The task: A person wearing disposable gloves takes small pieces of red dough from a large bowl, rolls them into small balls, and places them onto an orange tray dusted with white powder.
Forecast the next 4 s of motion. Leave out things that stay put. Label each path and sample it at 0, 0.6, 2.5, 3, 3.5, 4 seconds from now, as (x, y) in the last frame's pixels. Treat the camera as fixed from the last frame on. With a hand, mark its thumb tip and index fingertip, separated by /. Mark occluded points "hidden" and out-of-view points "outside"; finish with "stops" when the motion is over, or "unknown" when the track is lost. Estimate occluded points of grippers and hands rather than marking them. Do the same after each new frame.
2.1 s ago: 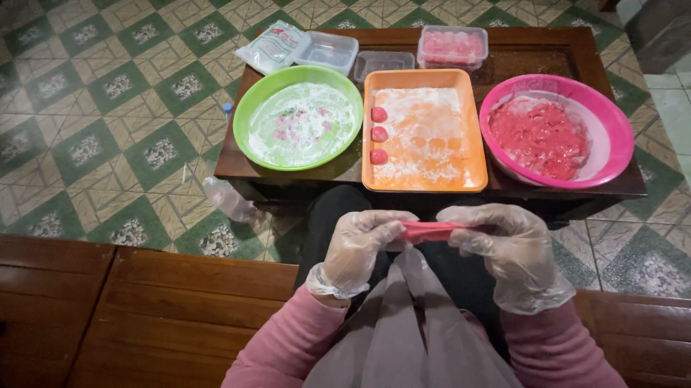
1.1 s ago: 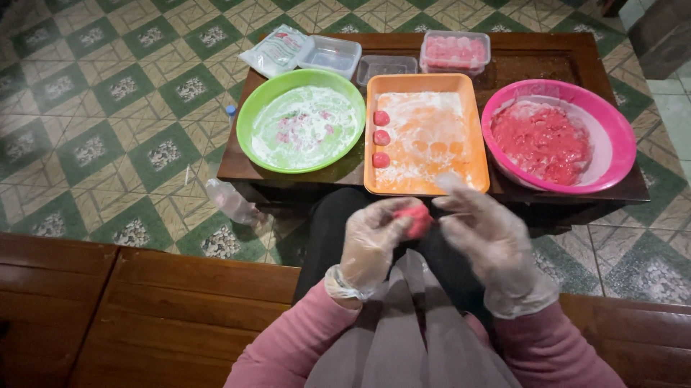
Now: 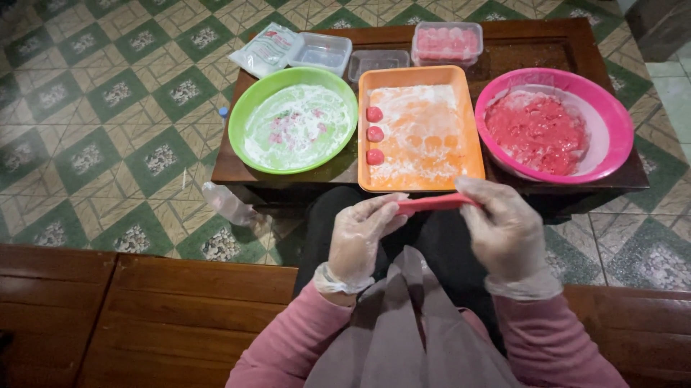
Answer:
small piece of red dough: (434, 202) (404, 196) (414, 129) (407, 125) (399, 120) (381, 126)
left hand: (399, 204)/(399, 197) (408, 198)/(401, 186) (364, 91)/(372, 95) (392, 108)/(403, 106) (396, 114)/(399, 113) (354, 102)/(385, 89)
right hand: (457, 203)/(460, 189) (427, 207)/(428, 180) (417, 126)/(421, 122) (390, 131)/(387, 124) (401, 115)/(399, 102) (385, 128)/(387, 103)

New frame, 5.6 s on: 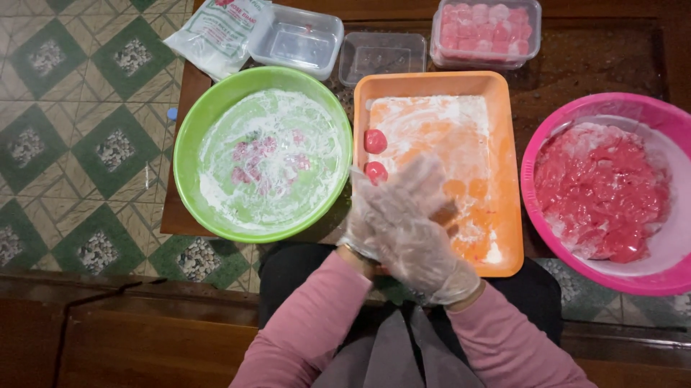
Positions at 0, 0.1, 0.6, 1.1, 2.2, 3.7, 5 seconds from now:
left hand: (342, 169)/(412, 149) (339, 169)/(406, 146) (418, 189)/(430, 184) (350, 149)/(397, 143) (363, 189)/(413, 150) (417, 185)/(433, 173) (364, 172)/(410, 159)
right hand: (363, 236)/(355, 203) (375, 220)/(366, 193) (441, 197)/(428, 172) (371, 234)/(379, 191) (353, 257)/(356, 202) (417, 203)/(418, 188) (376, 239)/(372, 214)

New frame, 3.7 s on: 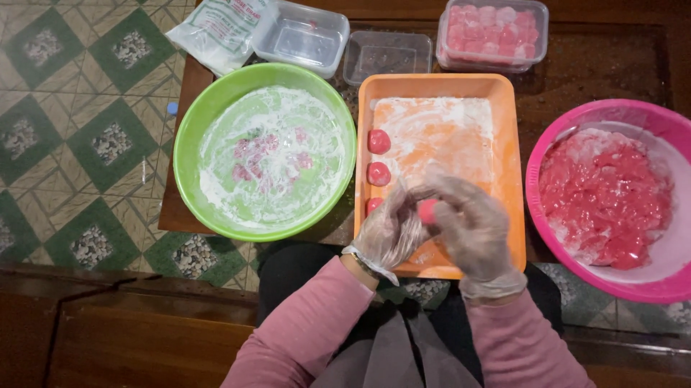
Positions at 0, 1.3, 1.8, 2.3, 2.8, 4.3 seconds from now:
small piece of red dough: (429, 211) hidden (409, 220) (408, 214) (400, 211) (409, 215)
left hand: (424, 189)/(441, 177) (370, 174)/(417, 162) (341, 155)/(351, 143) (356, 157)/(361, 146) (359, 161)/(364, 149) (384, 245)/(391, 228)
right hand: (424, 207)/(425, 191) (381, 242)/(378, 217) (405, 223)/(398, 210) (407, 220)/(406, 199) (396, 222)/(403, 214) (579, 257)/(579, 231)

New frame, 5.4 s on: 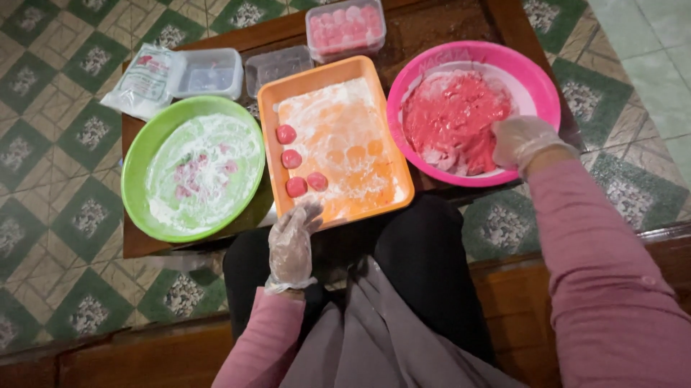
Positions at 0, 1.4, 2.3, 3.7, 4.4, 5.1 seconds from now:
small piece of red dough: hidden hidden (388, 152) (299, 175) (293, 173) (284, 170)
left hand: (302, 212)/(304, 212) (295, 216)/(306, 207) (324, 202)/(329, 185) (299, 174)/(307, 173) (280, 167)/(296, 169) (298, 165)/(296, 169)
right hand: (501, 162)/(500, 150) (482, 139)/(478, 139) (371, 168)/(377, 151) (433, 119)/(446, 106) (473, 86)/(476, 79) (295, 178)/(292, 167)

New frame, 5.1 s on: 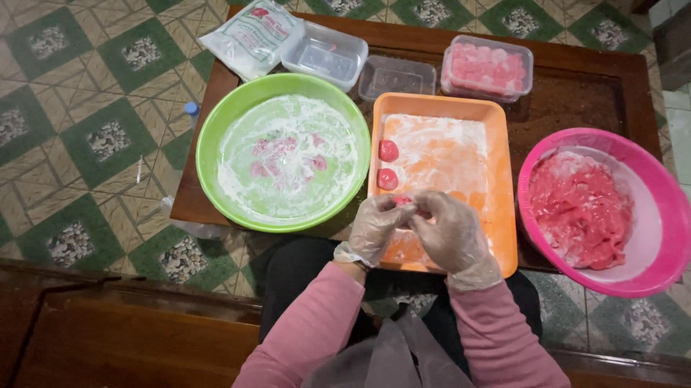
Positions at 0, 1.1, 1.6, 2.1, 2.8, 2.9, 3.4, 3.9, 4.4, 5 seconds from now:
small piece of red dough: (402, 200) (409, 204) (398, 193) (409, 205) (406, 206) (410, 215) (419, 211) (411, 198) (419, 205) (412, 200)
left hand: (422, 203)/(415, 204) (412, 205)/(412, 201) (403, 191)/(406, 184) (427, 212)/(420, 204) (399, 188)/(410, 199) (406, 199)/(411, 207) (415, 209)/(432, 218) (431, 209)/(422, 192) (425, 209)/(424, 212) (417, 200)/(416, 206)
right hand: (410, 214)/(415, 202) (415, 210)/(417, 199) (408, 215)/(404, 200) (410, 209)/(418, 205) (402, 223)/(408, 187) (399, 223)/(404, 193) (413, 212)/(423, 201) (418, 201)/(425, 190) (417, 209)/(422, 201) (417, 209)/(422, 187)

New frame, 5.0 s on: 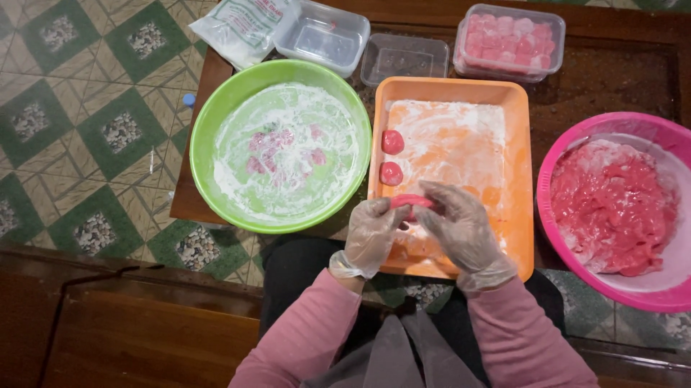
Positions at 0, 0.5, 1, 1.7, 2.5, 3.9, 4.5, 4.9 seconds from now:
small piece of red dough: (411, 202) (418, 212) (414, 209) (413, 210) (411, 199) (408, 211) (415, 216) (426, 207)
left hand: (417, 202)/(416, 207) (403, 203)/(408, 197) (411, 209)/(411, 202) (410, 206)/(409, 211) (413, 194)/(421, 188) (420, 217)/(415, 223) (425, 218)/(423, 221) (417, 211)/(416, 208)
right hand: (416, 212)/(422, 187) (417, 217)/(418, 203) (413, 219)/(422, 183) (422, 205)/(423, 184) (411, 205)/(411, 194) (407, 211)/(408, 207) (402, 221)/(408, 211) (436, 192)/(445, 190)

